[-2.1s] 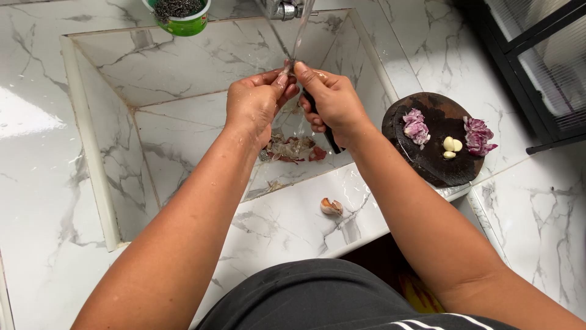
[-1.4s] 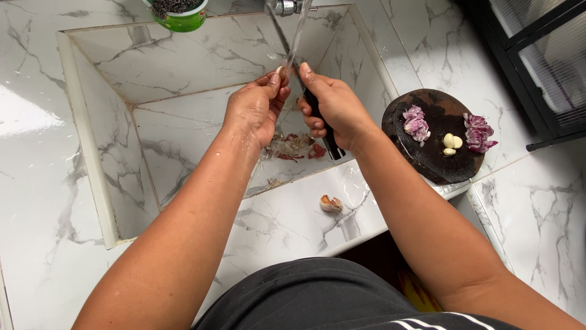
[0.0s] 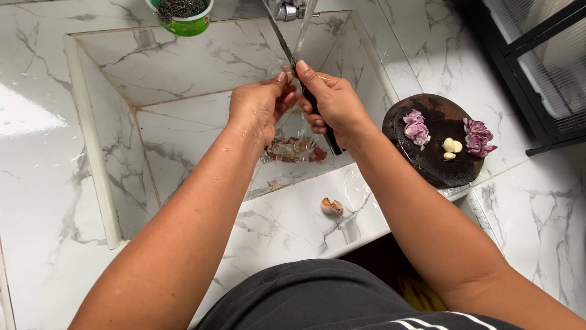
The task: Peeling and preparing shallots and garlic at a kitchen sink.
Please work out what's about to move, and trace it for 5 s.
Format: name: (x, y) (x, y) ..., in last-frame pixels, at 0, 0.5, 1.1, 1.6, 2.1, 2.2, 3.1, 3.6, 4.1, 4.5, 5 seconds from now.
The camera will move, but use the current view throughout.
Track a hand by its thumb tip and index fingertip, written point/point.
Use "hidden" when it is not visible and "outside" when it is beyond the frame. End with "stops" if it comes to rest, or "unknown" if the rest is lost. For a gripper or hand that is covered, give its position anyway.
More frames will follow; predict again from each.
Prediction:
black-handled kitchen knife: (299, 75) (306, 74) (306, 88) (298, 97) (287, 96) (287, 94) (294, 88) stops
small garlic clove: (287, 73) (289, 77) (280, 76) (278, 79) (268, 86) (268, 85) (284, 81) (284, 77) stops
left hand: (286, 74)/(292, 80) (289, 77)/(291, 78) (278, 68)/(279, 67) (269, 69)/(274, 72) (260, 74)/(264, 83) (259, 75)/(263, 80) (278, 77)/(279, 80) (279, 73)/(281, 74) (277, 72)/(280, 75) (279, 74)/(282, 75) (280, 78)/(283, 77)
right hand: (303, 62)/(301, 93) (311, 57)/(308, 89) (305, 75)/(303, 97) (294, 84)/(290, 87) (280, 86)/(279, 102) (282, 85)/(276, 79) (298, 84)/(284, 76) (298, 81)/(285, 73) stops

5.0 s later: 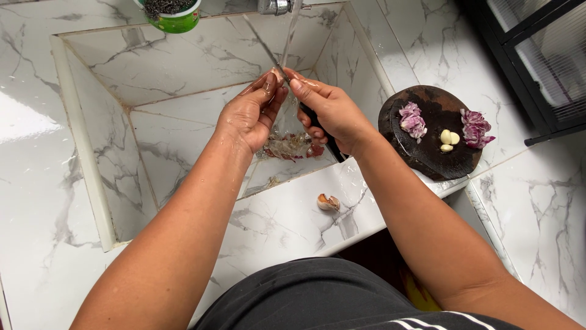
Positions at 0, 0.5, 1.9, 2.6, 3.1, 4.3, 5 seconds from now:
right hand: (295, 81)/(283, 73) (294, 82)/(283, 73) (289, 79)/(279, 86) (285, 82)/(276, 76) (290, 74)/(279, 71) (287, 80)/(278, 72) (298, 75)/(289, 69)

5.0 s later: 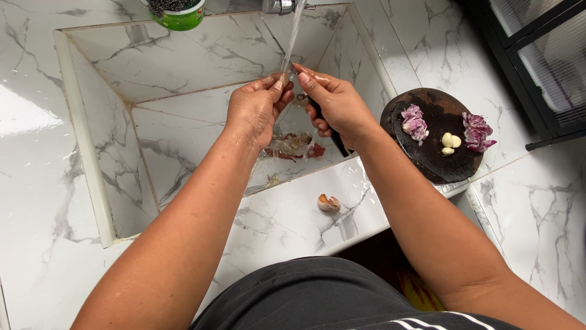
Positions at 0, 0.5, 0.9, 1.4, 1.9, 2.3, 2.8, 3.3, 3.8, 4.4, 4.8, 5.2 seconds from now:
black-handled kitchen knife: (302, 85) (293, 85) (289, 86) (296, 85) (293, 87) (292, 85) (291, 84) (292, 82) (283, 88) (291, 87) stops
small garlic clove: (284, 80) (284, 76) (281, 76) (283, 74) (284, 78) (280, 74) (281, 73) (276, 69) (273, 77) (275, 73) stops
left hand: (282, 81)/(287, 78) (281, 80)/(283, 73) (280, 81)/(281, 75) (282, 78)/(284, 75) (280, 77)/(280, 75) (281, 79)/(281, 69) (281, 79)/(283, 72) (276, 74)/(279, 70) (271, 81)/(273, 73) (271, 75)/(275, 72) (274, 70)/(275, 68) (273, 76)/(277, 72)
right hand: (303, 75)/(293, 69) (293, 79)/(284, 72) (289, 81)/(281, 72) (298, 79)/(288, 69) (290, 83)/(285, 79) (292, 80)/(283, 85) (293, 75)/(281, 68) (295, 72)/(279, 81) (285, 86)/(277, 74) (295, 76)/(287, 87) (300, 69)/(290, 83) (291, 77)/(282, 71)

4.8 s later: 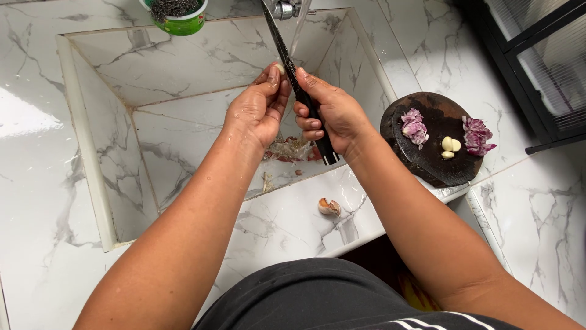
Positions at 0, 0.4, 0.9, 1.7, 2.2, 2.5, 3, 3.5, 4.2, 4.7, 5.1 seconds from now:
black-handled kitchen knife: (294, 81) (292, 84) (295, 86) (294, 87) (294, 86) (295, 82) (307, 79) (306, 91) (293, 87) (298, 86) (299, 79)
left hand: (276, 71)/(277, 68) (276, 76)/(279, 72) (276, 74)/(280, 69) (273, 78)/(280, 71) (278, 75)/(279, 71) (276, 73)/(280, 71) (270, 71)/(274, 70) (276, 78)/(284, 71) (276, 83)/(277, 73) (278, 81)/(278, 71) (280, 72)/(285, 66)
right hand: (303, 69)/(292, 83) (294, 78)/(284, 71) (298, 75)/(290, 64) (295, 83)/(285, 70) (296, 76)/(283, 74) (299, 73)/(285, 75) (311, 70)/(297, 69) (304, 82)/(297, 73) (292, 91)/(291, 67) (298, 79)/(289, 72) (302, 73)/(289, 69)

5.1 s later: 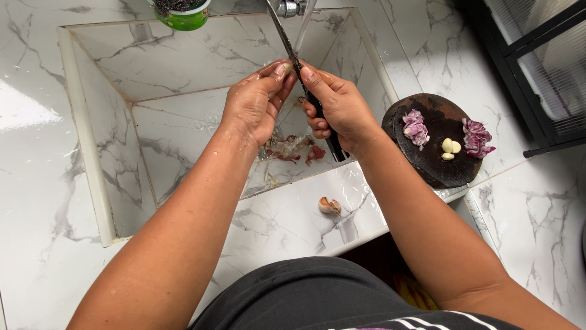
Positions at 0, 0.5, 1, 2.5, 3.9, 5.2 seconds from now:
black-handled kitchen knife: (301, 77) (297, 83) (296, 84) (295, 88) stops
small garlic clove: (286, 69) (281, 70) (283, 70) (281, 72) (286, 67) (282, 81)
left hand: (283, 70)/(287, 64) (278, 77)/(283, 70) (279, 75)/(285, 68) (280, 74)/(283, 66) (279, 79)/(287, 65) (277, 78)/(279, 75)
right hand: (305, 70)/(291, 66) (298, 82)/(289, 67) (296, 79)/(287, 68) (291, 87)/(284, 73) (296, 85)/(289, 63) (288, 91)/(283, 70)

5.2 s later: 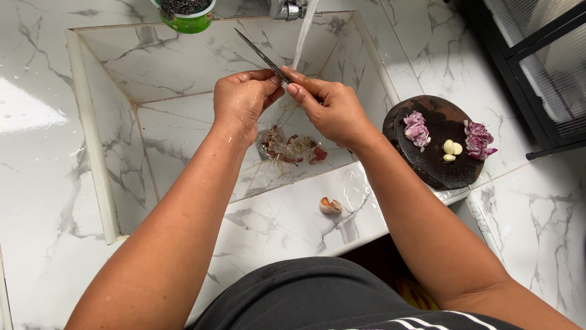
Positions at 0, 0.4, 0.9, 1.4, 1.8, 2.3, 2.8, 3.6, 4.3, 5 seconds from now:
black-handled kitchen knife: (292, 87) (298, 89) (368, 113) (474, 143) (474, 159) (376, 155) (370, 120) (289, 73) (292, 67) (296, 62)
small garlic clove: (282, 81) (284, 83) (364, 115) (437, 144) (443, 145) stops
garlic clove with orange-brown skin: (331, 207) (331, 207) (331, 207) (331, 207) (331, 207) (332, 168) (333, 126) (281, 78) (277, 64) (272, 74)
left hand: (276, 78)/(279, 75) (284, 82)/(286, 80) (348, 117)/(344, 119) (415, 138)/(411, 136) (379, 155)/(380, 146) (338, 196)/(345, 194) (339, 124)/(341, 122) (285, 73)/(289, 66) (277, 71)/(276, 63) (272, 73)/(276, 67)
right hand: (288, 90)/(283, 71) (300, 81)/(292, 77) (352, 118)/(350, 125) (452, 141)/(449, 147) (454, 148)/(447, 151) (364, 159)/(361, 155) (374, 112)/(349, 120) (285, 79)/(282, 57) (293, 45)/(290, 74) (296, 51)/(286, 69)

